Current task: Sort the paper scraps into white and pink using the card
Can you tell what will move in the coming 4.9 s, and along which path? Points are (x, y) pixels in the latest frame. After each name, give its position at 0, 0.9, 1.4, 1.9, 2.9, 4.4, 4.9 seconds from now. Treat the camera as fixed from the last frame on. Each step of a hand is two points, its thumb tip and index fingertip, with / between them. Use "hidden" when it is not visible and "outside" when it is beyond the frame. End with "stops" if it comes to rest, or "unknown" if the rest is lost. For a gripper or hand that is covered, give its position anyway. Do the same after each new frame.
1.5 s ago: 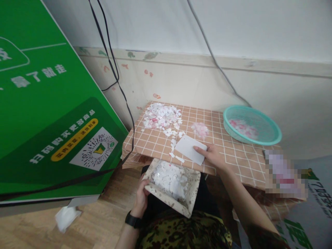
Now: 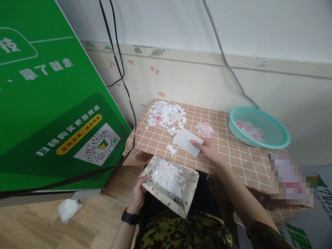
white card: (187, 142) (203, 133) (198, 136) (192, 139) (199, 135) (182, 143) (175, 156)
right hand: (192, 142)/(192, 147) (205, 132)/(206, 136) (201, 135)/(202, 139) (197, 137)/(199, 141) (203, 134)/(204, 138) (187, 141)/(186, 136) (180, 153)/(179, 147)

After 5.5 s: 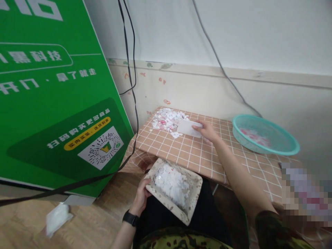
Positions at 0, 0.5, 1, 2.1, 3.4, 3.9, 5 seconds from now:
right hand: (193, 126)/(193, 125) (192, 125)/(190, 124) (191, 128)/(190, 127) (185, 127)/(183, 126) (186, 127)/(184, 126) (188, 128)/(186, 126) (186, 126)/(185, 125)

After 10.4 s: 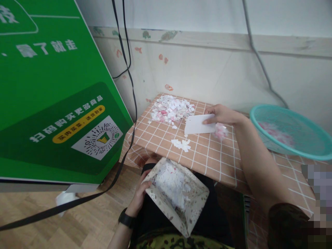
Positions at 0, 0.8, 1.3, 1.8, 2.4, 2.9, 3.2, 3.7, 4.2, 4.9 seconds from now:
white card: (200, 124) (196, 129) (190, 136) (193, 140) (190, 150) (190, 140) stops
speckled rectangular tray: (176, 194) (176, 193) (175, 189) stops
small cluster of white paper scraps: (182, 145) (182, 145) (181, 148) (180, 153) (179, 164) hidden hidden hidden hidden hidden
left hand: (150, 180)/(152, 171) (149, 180)/(152, 172) (148, 176)/(151, 178) (147, 173)/(149, 174) (147, 175)/(147, 176) stops
right hand: (204, 123)/(206, 121) (200, 129)/(200, 128) (196, 136)/(191, 133) (199, 140)/(193, 138) (197, 154)/(192, 152) (195, 140)/(190, 139) (196, 140)/(190, 138) (196, 140)/(190, 138) (196, 142)/(190, 141) (197, 141)/(192, 140)

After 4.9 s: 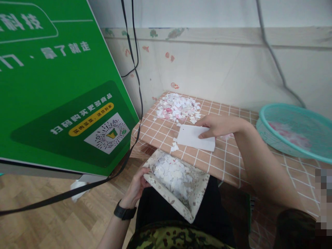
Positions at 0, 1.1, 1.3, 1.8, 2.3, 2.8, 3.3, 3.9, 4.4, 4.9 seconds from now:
white card: (196, 138) (194, 137) (199, 132) (200, 132) (196, 137) (202, 131) (196, 131) (196, 132) (196, 133) (193, 133)
right hand: (200, 138)/(196, 137) (198, 138)/(194, 137) (203, 134)/(200, 133) (204, 132)/(201, 132) (202, 136)/(198, 136) (206, 131)/(205, 131) (201, 132)/(197, 132) (200, 132)/(198, 132) (201, 134)/(198, 133) (198, 135)/(194, 135)

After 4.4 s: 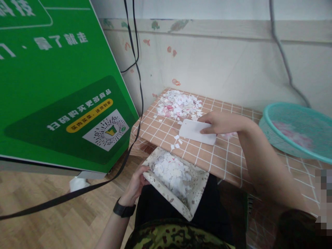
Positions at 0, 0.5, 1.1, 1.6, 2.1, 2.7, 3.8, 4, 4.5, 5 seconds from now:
white card: (198, 131) (195, 132) (197, 137) (197, 134) (195, 128) (181, 124) (161, 129) (164, 129) (164, 139) (173, 145)
speckled rectangular tray: (176, 181) (176, 181) (176, 181) (176, 180) (176, 181) (173, 180) (156, 170) (156, 170) (158, 170) (162, 171)
left hand: (149, 168)/(150, 167) (149, 167)/(149, 167) (150, 167)/(150, 168) (149, 167)/(150, 169) (150, 167)/(150, 167) (146, 167)/(148, 167) (130, 161)/(131, 165) (131, 161)/(132, 165) (133, 161)/(136, 163) (139, 162)/(141, 163)
right hand: (203, 132)/(200, 132) (200, 134)/(196, 133) (202, 138)/(200, 137) (202, 134)/(198, 134) (200, 129)/(198, 130) (187, 124)/(184, 121) (170, 131)/(167, 129) (174, 130)/(172, 128) (176, 140)/(172, 138) (182, 155)/(181, 150)

